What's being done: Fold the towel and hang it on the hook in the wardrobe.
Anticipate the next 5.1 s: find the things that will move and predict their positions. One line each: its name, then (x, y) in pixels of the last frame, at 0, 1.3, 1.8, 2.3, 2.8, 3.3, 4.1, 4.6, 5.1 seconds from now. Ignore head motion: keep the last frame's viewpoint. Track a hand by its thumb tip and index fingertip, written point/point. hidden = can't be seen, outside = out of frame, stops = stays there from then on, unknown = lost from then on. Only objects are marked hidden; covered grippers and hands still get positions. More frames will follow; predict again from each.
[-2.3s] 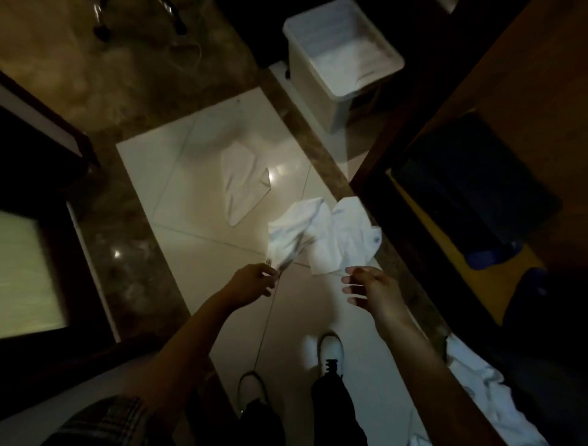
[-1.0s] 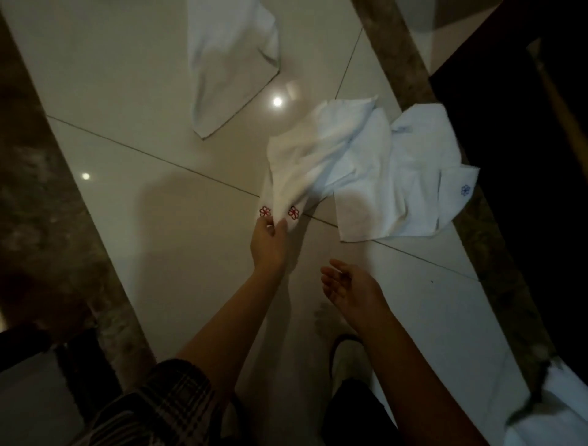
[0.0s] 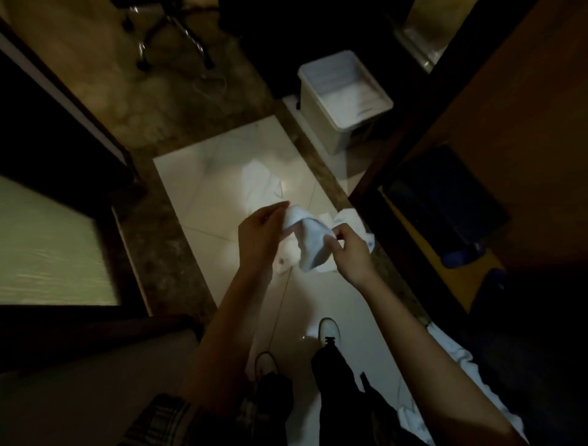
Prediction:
white towel with red flower: (308, 239) (397, 327) (431, 356) outside (502, 437) (444, 442) (420, 381) (386, 341) (414, 338)
left hand: (289, 216)/(290, 208) (317, 254)/(318, 253) (442, 307)/(447, 313) outside unknown
right hand: (327, 234)/(330, 240) (569, 347)/(551, 355) outside unknown

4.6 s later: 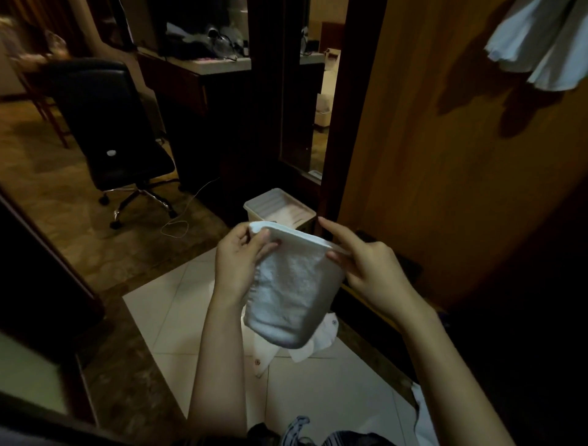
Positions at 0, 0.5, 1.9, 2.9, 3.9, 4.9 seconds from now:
white towel with red flower: (294, 285) (305, 280) (309, 300) (320, 287) (328, 291) (274, 255)
left hand: (266, 231)/(272, 228) (273, 230)/(277, 231) (307, 236)/(312, 232) (315, 240)/(323, 223) (332, 240)/(336, 227) (224, 220)/(243, 213)
right hand: (326, 254)/(319, 215) (342, 239)/(334, 242) (322, 254)/(326, 244) (325, 236)/(334, 200) (330, 196)/(307, 200) (352, 255)/(310, 277)

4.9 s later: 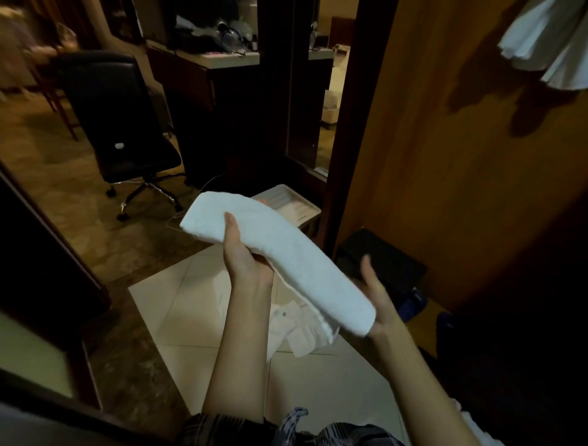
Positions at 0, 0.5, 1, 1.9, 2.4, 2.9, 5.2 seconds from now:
white towel with red flower: (280, 248) (278, 250) (276, 252) (270, 289) (276, 318) (295, 290) (292, 270)

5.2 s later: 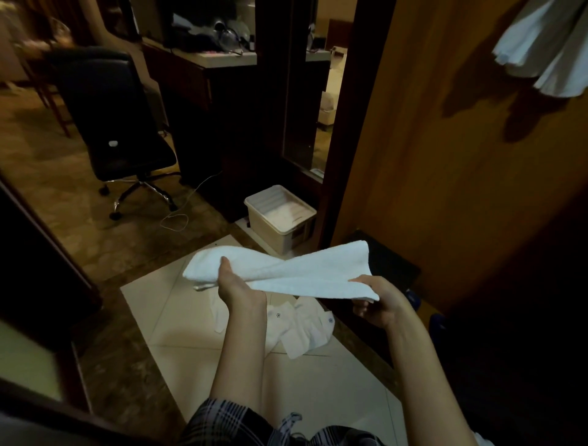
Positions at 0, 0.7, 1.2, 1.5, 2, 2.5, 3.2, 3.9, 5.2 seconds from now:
white towel with red flower: (287, 272) (292, 269) (269, 265) (267, 259) (318, 273) (313, 279) (268, 257) (295, 258) outside
left hand: (227, 256)/(235, 262) (232, 251)/(235, 261) (215, 241)/(216, 247) (217, 229)/(223, 229) (330, 251)/(328, 239) (314, 242)/(315, 234) (221, 231)/(212, 231) (229, 282)/(223, 262) outside
right hand: (348, 287)/(346, 291) (371, 282)/(351, 265) (351, 284)/(363, 282) (355, 298)/(333, 272) (323, 315)/(321, 277) (293, 301)/(301, 279) (340, 273)/(336, 270) (365, 261)/(360, 249) outside

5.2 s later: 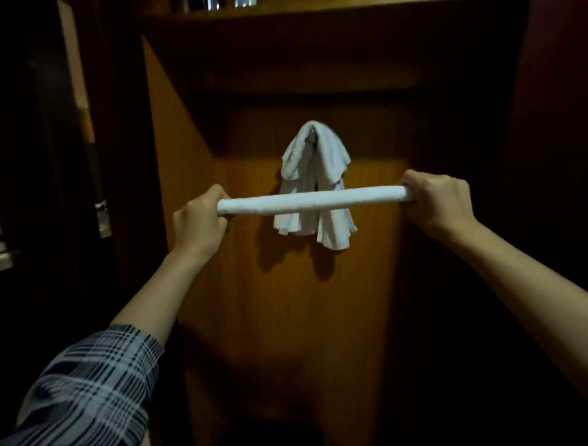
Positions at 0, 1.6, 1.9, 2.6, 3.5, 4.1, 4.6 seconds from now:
white towel with red flower: (314, 200) (307, 120) (305, 118) (289, 394) stops
left hand: (217, 211)/(222, 202) (292, 161)/(297, 169) (290, 166)/(297, 169) (241, 247)/(245, 239) outside outside outside
right hand: (410, 194)/(407, 189) (334, 170)/(335, 168) (331, 171)/(329, 171) (295, 237)/(294, 241) outside outside outside

